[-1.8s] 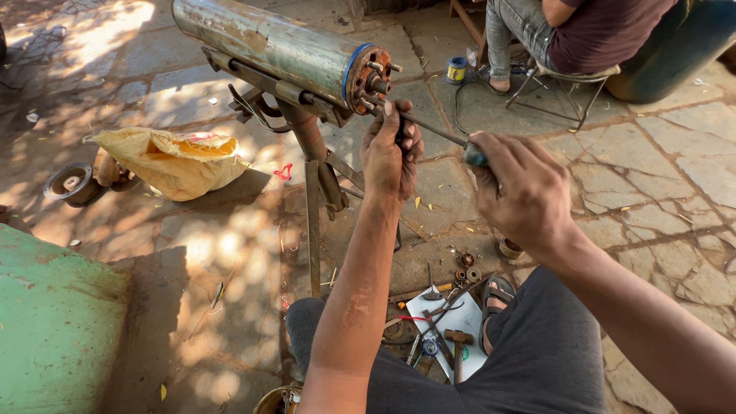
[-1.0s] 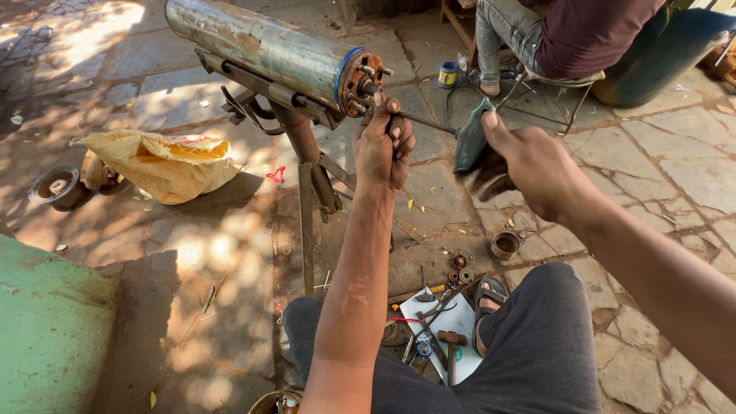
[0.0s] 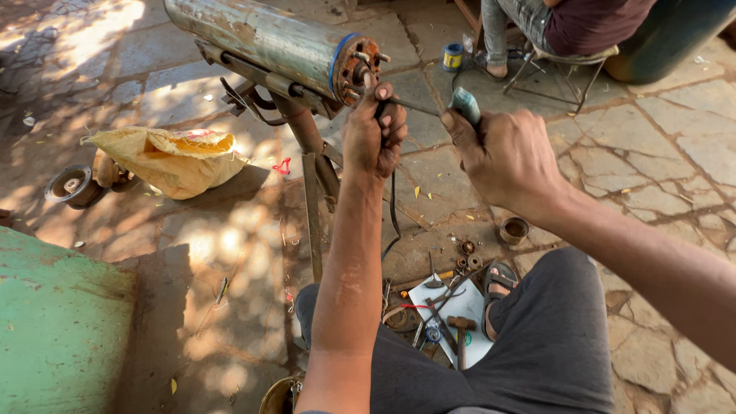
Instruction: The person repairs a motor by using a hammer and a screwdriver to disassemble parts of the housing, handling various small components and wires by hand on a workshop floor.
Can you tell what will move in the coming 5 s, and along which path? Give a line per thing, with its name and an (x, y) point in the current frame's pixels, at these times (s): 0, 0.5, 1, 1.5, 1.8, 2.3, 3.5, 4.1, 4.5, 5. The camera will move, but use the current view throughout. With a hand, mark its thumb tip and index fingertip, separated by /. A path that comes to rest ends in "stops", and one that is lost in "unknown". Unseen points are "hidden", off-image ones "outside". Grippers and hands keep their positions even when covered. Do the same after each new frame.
teal T-handle screwdriver: (438, 114) (433, 127) (428, 145) (384, 159) (423, 139) (449, 118) (468, 175) (456, 257) (460, 255) (450, 254)
cylindrical steel motor with cable: (271, 40) (271, 40) (283, 42) (284, 26) (285, 23) (284, 29) (284, 30) (286, 33) (286, 33) hidden
handful of small metal nuts: hidden hidden hidden hidden hidden hidden hidden (380, 268) (379, 259) (378, 247)
left hand: (365, 80)/(384, 97) (345, 69)/(358, 106) (380, 11)/(362, 40) (361, 44)/(351, 69) (380, 27)/(366, 43) (364, 32)/(350, 52) (374, 29)/(363, 51) (372, 248)/(378, 242) (387, 250)/(395, 255) (369, 234)/(381, 243)
right hand: (449, 128)/(475, 155) (458, 154)/(475, 122) (423, 188)/(451, 183) (396, 237)/(428, 220) (497, 122)/(484, 163) (500, 86)/(480, 102) (512, 159)/(493, 180) (482, 255)/(479, 267) (494, 255)/(491, 267) (501, 255)/(496, 265)

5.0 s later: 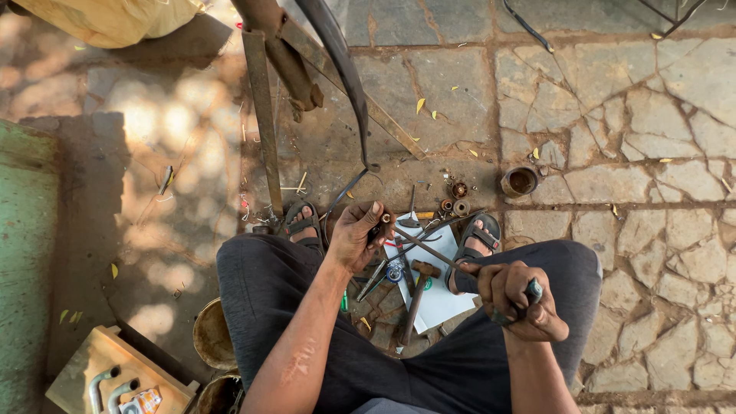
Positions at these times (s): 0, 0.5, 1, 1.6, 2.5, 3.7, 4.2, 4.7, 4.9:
teal T-handle screwdriver: (471, 271) (478, 259) (476, 256) (467, 251) (475, 238) (441, 275) (434, 273) (512, 182) (527, 125)
handful of small metal nuts: (382, 223) (383, 215) (381, 219) hidden hidden (371, 210) (393, 176) (434, 112) (462, 68)
left hand: (375, 204)/(388, 217) (379, 206)/(390, 207) (399, 219)/(402, 214) (387, 193)/(396, 199) (377, 193)/(393, 200) (351, 186)/(376, 199) (373, 197)/(385, 208) (444, 74)/(484, 77) outside
right hand: (540, 311)/(527, 304) (559, 283)/(532, 282) (537, 257)/(520, 276) (500, 244)/(470, 244) (485, 254)/(482, 243) (441, 289)/(451, 276) (441, 287)/(443, 276) (515, 201)/(525, 187) (535, 150)/(544, 128)

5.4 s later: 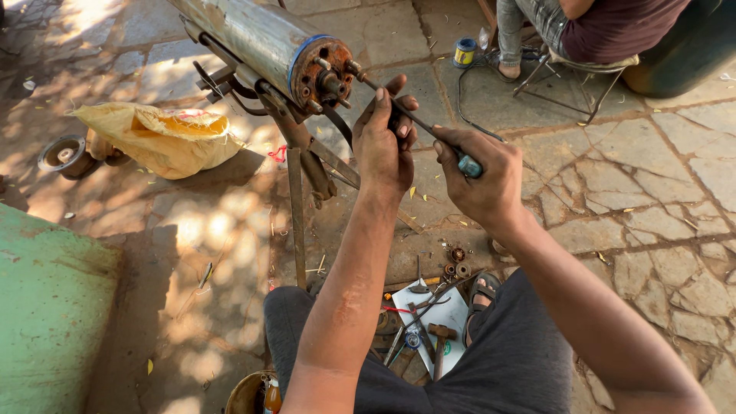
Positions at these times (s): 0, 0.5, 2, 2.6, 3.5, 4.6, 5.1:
teal T-handle screwdriver: (436, 136) (440, 126) (447, 138) (448, 133) (418, 156) (402, 173) (439, 156)
cylindrical steel motor with cable: (265, 40) (265, 40) (265, 40) (265, 40) (260, 51) (281, 42) (282, 36)
left hand: (380, 92)/(402, 82) (375, 93)/(393, 79) (384, 97)/(396, 89) (386, 95)/(398, 83) (340, 15)/(340, 45) (363, 47)/(340, 86) (380, 40)/(361, 74)
right hand: (441, 144)/(438, 129) (421, 139)/(442, 109) (463, 160)/(511, 119) (447, 161)/(499, 126) (437, 197)/(442, 192) (446, 255)/(441, 248) (426, 234)/(433, 194)

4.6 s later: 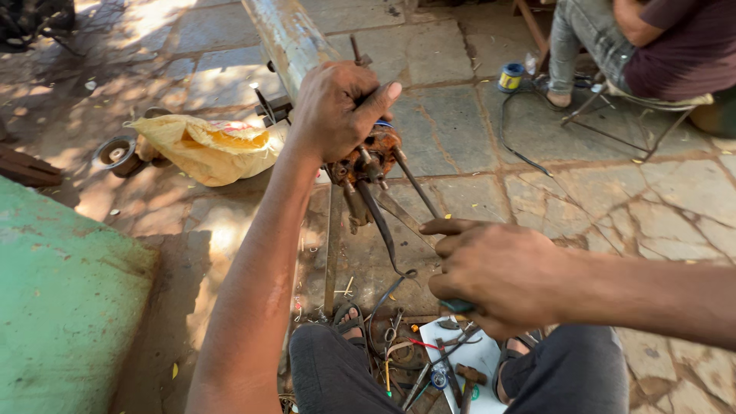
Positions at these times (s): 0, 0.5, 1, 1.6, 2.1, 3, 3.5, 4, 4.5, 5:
teal T-handle screwdriver: (434, 213) (476, 207) (458, 202) (454, 214) (472, 236) (457, 213) (399, 259) (445, 313) (460, 386) (467, 381)
cylindrical steel motor with cable: (317, 74) (316, 68) (309, 87) (321, 71) (311, 87) (288, 89) (299, 99) (290, 126) stops
left hand: (400, 86)/(374, 120) (418, 77)/(396, 107) (431, 124)/(416, 127) (402, 138)/(391, 149) (400, 133)/(399, 139) (399, 148)/(395, 156) (400, 170)/(393, 160) (333, 322)/(339, 306) (374, 299)/(391, 297) (381, 289)/(396, 291)
right hand: (476, 306)/(472, 298) (457, 289)/(466, 247) (512, 272)/(523, 276) (473, 290)/(482, 286) (467, 256)/(480, 237) (500, 286)/(513, 290) (390, 337)/(421, 330) (439, 398)/(471, 393) outside outside

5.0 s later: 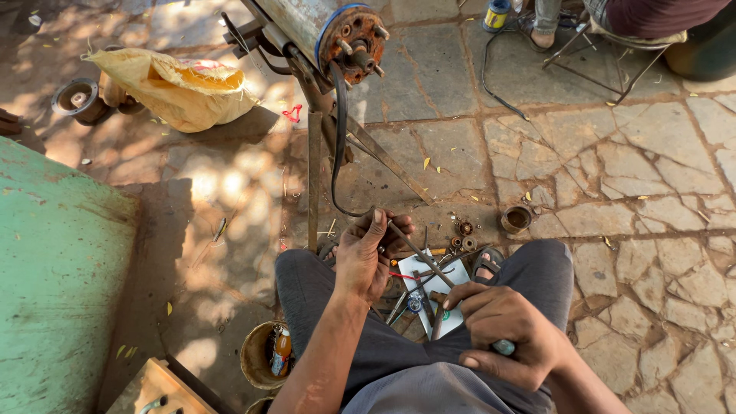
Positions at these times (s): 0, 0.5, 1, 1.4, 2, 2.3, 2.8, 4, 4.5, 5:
teal T-handle screwdriver: (451, 285) (450, 198) (453, 129) (460, 106) (485, 108) (480, 104) (486, 104) (471, 133) (448, 105) (452, 139)
cylindrical steel motor with cable: (320, 23) (320, 23) (320, 23) (320, 23) (320, 23) (320, 23) (320, 23) outside outside outside
handful of small metal nuts: (383, 248) (399, 162) (405, 105) (417, 101) hidden hidden hidden hidden hidden hidden
left hand: (377, 213)/(390, 217) (400, 131)/(412, 132) (397, 71)/(410, 63) (407, 68)/(428, 55) (420, 63)/(437, 53) (419, 59)/(434, 50) (421, 59)/(435, 49) outside/(380, 32) outside/(386, 40) (396, 9)/(393, 49)
right hand: (466, 361)/(496, 355) (445, 258)/(456, 248) (464, 151)/(465, 129) (482, 127)/(472, 97) (483, 149)/(550, 88) (526, 101)/(515, 128) (489, 138)/(546, 112) (458, 176)/(460, 181) (481, 188)/(459, 164) (464, 212)/(476, 212)

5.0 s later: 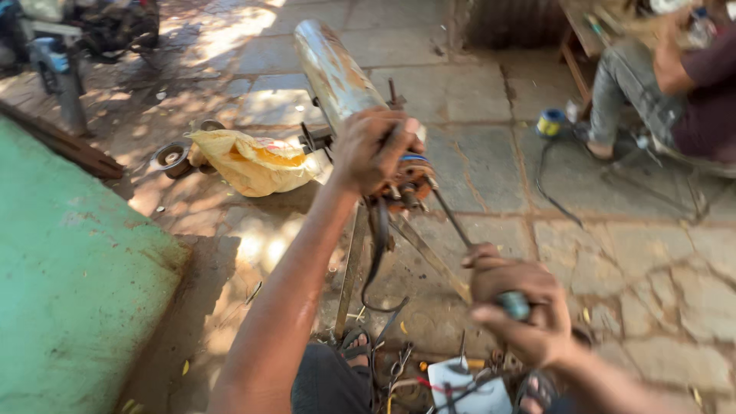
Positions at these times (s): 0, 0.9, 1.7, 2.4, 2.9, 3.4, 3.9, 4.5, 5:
teal T-handle screwdriver: (468, 244) (475, 230) (487, 227) (464, 256) (519, 251) (476, 237) (446, 242) (501, 240) (463, 406)
cylindrical steel motor with cable: (357, 109) (365, 104) (357, 104) (368, 108) (369, 111) (369, 106) (349, 99) (358, 97) (345, 97)
left hand: (418, 122)/(417, 149) (432, 170)/(424, 157) (420, 157)/(423, 144) (411, 173)/(419, 161) (423, 165)/(431, 152) (414, 168)/(421, 157) (418, 145)/(421, 144) (361, 149)/(368, 147) (396, 358)/(404, 353)
right hand: (478, 324)/(493, 322) (515, 307)/(529, 319) (488, 289)/(497, 266) (468, 342)/(494, 337) (531, 263)/(533, 254) (479, 329)/(515, 326) (491, 285)/(481, 301) (486, 252)/(486, 227) outside/(455, 396)

